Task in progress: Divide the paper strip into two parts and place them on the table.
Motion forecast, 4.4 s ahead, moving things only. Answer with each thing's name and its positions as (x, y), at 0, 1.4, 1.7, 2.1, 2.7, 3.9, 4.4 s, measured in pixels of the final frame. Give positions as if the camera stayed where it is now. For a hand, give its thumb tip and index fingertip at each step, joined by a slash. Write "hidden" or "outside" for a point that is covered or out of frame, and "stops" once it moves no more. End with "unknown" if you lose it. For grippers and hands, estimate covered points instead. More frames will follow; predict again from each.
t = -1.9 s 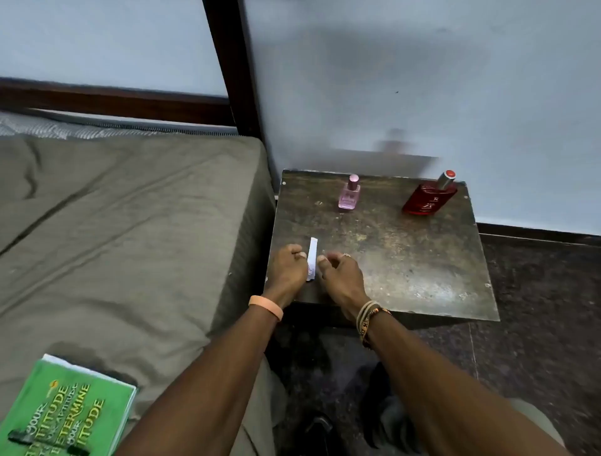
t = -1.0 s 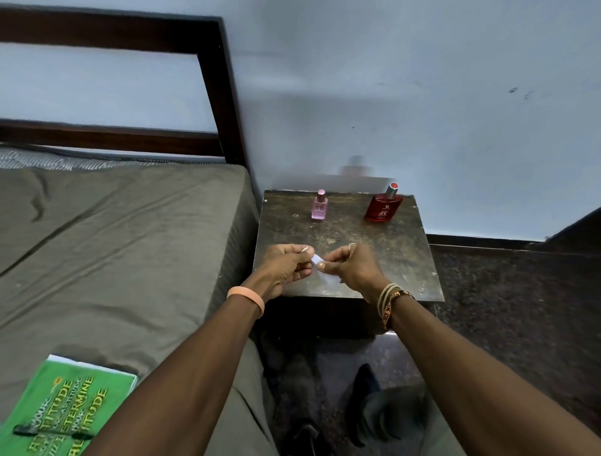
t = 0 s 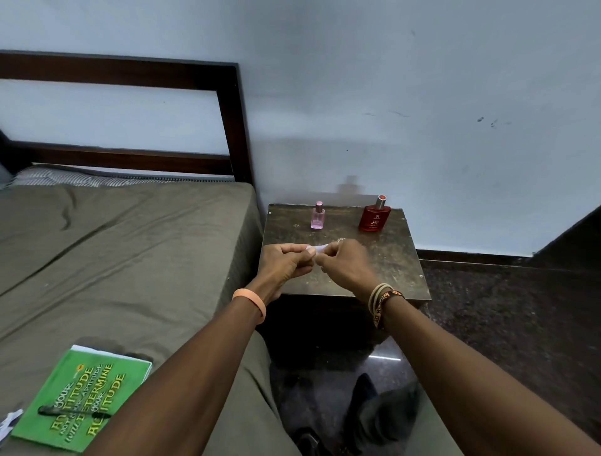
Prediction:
bunch of white paper strips: (319, 250) hidden (291, 268) stops
single white paper strip: hidden hidden (304, 264) (316, 259) (337, 264) (346, 255) (354, 264)
left hand: (315, 252)/(312, 251) (296, 263)/(299, 267) (280, 263)/(281, 264) (289, 250)/(289, 249) (339, 256)/(339, 254) (346, 255)/(343, 248) (354, 260)/(356, 255)
right hand: (316, 254)/(318, 266) (297, 263)/(298, 270) (301, 258)/(296, 261) (315, 260)/(314, 259) (333, 263)/(335, 262) (351, 264)/(355, 259) (352, 274)/(358, 269)

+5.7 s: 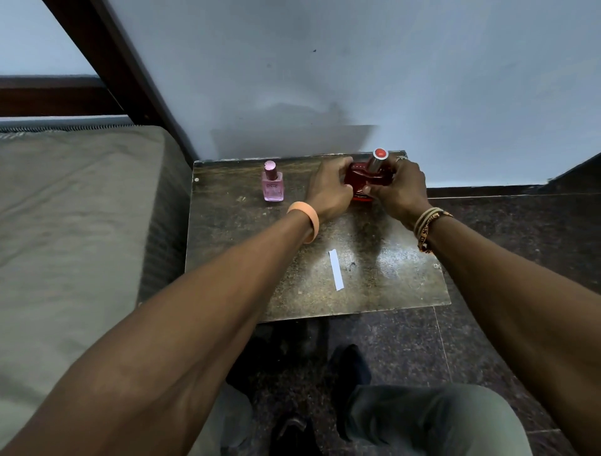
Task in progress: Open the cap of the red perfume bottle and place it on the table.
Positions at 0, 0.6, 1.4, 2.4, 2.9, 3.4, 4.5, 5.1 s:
red perfume bottle: (367, 181) (411, 254) (418, 270) (416, 276) (417, 272) (416, 271) (409, 274) (408, 274)
silver perfume cap with red top: (378, 159) (431, 242) (437, 258) (443, 263) stops
left hand: (345, 190)/(353, 165) (392, 260)/(407, 234) (434, 268)/(440, 238) (436, 268)/(444, 251) (440, 273)/(448, 241) (436, 273)/(455, 246) (429, 268)/(449, 244) (434, 267)/(451, 240)
right hand: (366, 191)/(368, 167) (408, 266)/(416, 250) (410, 274)/(411, 271) (413, 279)/(412, 273) (410, 275)/(411, 271) (412, 276)/(410, 266) (408, 278)/(409, 271) (409, 278)/(407, 274)

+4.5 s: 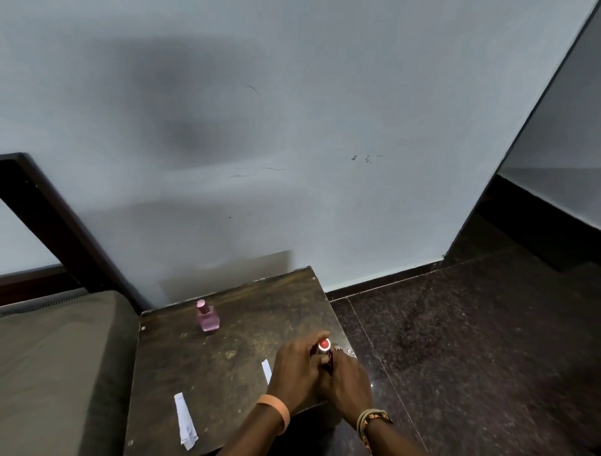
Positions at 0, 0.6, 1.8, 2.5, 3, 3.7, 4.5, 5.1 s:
silver perfume cap with red top: (324, 346) (324, 347) (324, 345) (325, 344) (324, 342) (326, 343) (317, 331) (241, 317)
left hand: (323, 353)/(331, 330) (324, 351)/(330, 327) (324, 354)/(330, 325) (322, 350)/(330, 330) (326, 347)/(329, 329) (321, 350)/(330, 324) (320, 343)/(317, 310) (245, 330)/(244, 307)
right hand: (321, 367)/(322, 361) (324, 367)/(323, 364) (319, 368)/(321, 364) (321, 367)/(322, 365) (320, 363)/(318, 361) (321, 368)/(319, 360) (318, 362)/(329, 328) (251, 332)/(231, 313)

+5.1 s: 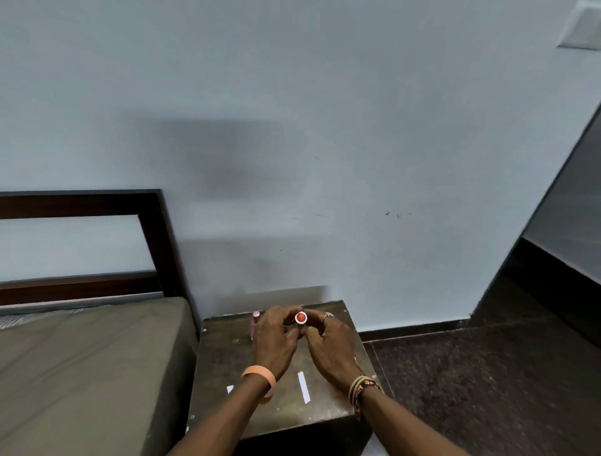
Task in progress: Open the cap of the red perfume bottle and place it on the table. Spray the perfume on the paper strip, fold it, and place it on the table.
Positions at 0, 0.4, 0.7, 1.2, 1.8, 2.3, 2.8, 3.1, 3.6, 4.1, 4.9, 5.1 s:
single white paper strip: (304, 387) (304, 387) (304, 387) (304, 387) (304, 387) (304, 387) (304, 387) (305, 387) (306, 386) (314, 379) (329, 366) (325, 369)
silver perfume cap with red top: (300, 319) (257, 318) (246, 334) (232, 347) stops
left hand: (303, 328)/(304, 310) (262, 324)/(257, 310) (247, 339)/(243, 325) (234, 353)/(232, 341) (232, 358)/(232, 344) (229, 344)/(228, 327) (308, 366)/(306, 368) (306, 380)/(303, 379) (306, 371)/(305, 372) (341, 337)/(343, 339) (328, 351)/(329, 351) (324, 354)/(325, 354)
right hand: (309, 328)/(296, 313) (265, 325)/(252, 313) (254, 339)/(243, 330) (235, 351)/(226, 345) (235, 352)/(225, 349) (262, 348)/(259, 339) (321, 383)/(320, 381) (314, 393)/(314, 400) (306, 374)/(305, 375) (340, 341)/(337, 349) (343, 383)/(375, 348) (340, 389)/(355, 363)

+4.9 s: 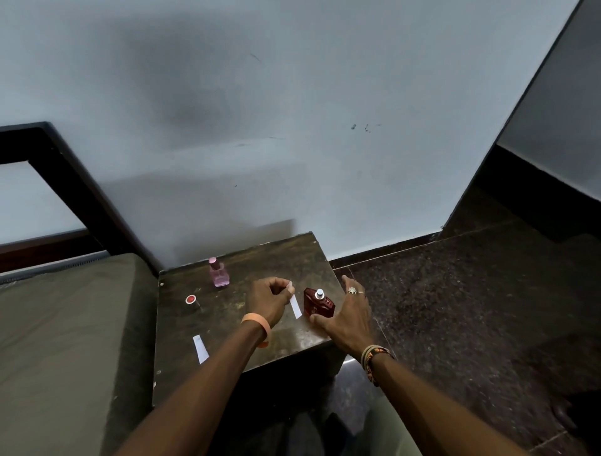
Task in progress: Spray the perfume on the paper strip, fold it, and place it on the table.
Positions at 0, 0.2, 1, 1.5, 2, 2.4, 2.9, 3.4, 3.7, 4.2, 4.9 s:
single white paper strip: (295, 303) (292, 307) (268, 298) (238, 275) (233, 271) (229, 270) (234, 269) (232, 268) (233, 269) (226, 270) (270, 314)
red perfume bottle: (318, 306) (319, 307) (290, 291) (284, 312) (272, 311) (262, 310) (258, 304) (258, 301) (251, 308) (257, 319) (296, 313)
left hand: (293, 288)/(293, 288) (289, 292)/(290, 292) (265, 281)/(265, 281) (226, 262)/(223, 261) (222, 258)/(223, 252) (218, 257)/(219, 250) (223, 255)/(223, 248) (221, 258)/(223, 250) (221, 255)/(223, 250) (211, 261)/(214, 256) (269, 297)/(272, 296)
right hand: (310, 317)/(343, 277) (309, 322)/(324, 294) (275, 285)/(284, 272) (267, 304)/(276, 250) (253, 333)/(257, 244) (240, 325)/(227, 262) (240, 325)/(230, 260) (243, 321)/(236, 258) (235, 329)/(220, 265) (238, 346)/(230, 275) (281, 326)/(275, 304)

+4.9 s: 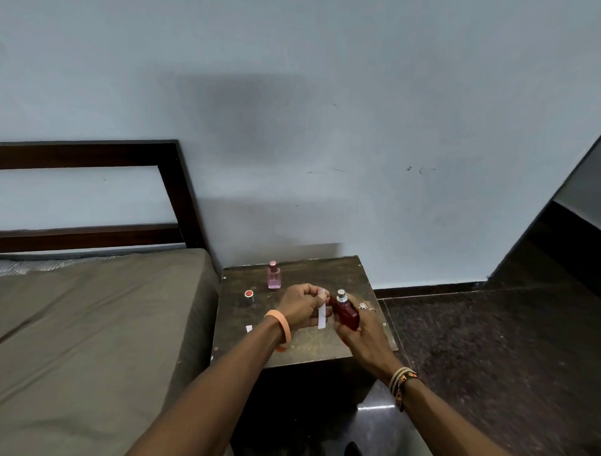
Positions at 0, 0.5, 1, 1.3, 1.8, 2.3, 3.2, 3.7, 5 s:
single white paper strip: (322, 312) (349, 314) (341, 319) (334, 310) (314, 328) (313, 313) (318, 317) (317, 308) (324, 312)
red perfume bottle: (346, 314) (367, 314) (362, 317) (361, 322) stops
left hand: (326, 296)/(328, 296) (349, 301)/(353, 302) (346, 307)/(347, 307) (338, 302)/(335, 297) (319, 315)/(317, 308) (290, 297)/(288, 291) (276, 288)/(276, 280) stops
right hand: (333, 321)/(330, 302) (359, 322)/(360, 304) (357, 326)/(366, 301) (360, 292)/(364, 289) (320, 309)/(320, 313) (324, 298)/(327, 311) (326, 298)/(325, 305) (325, 289)/(323, 299) (327, 288)/(327, 298)

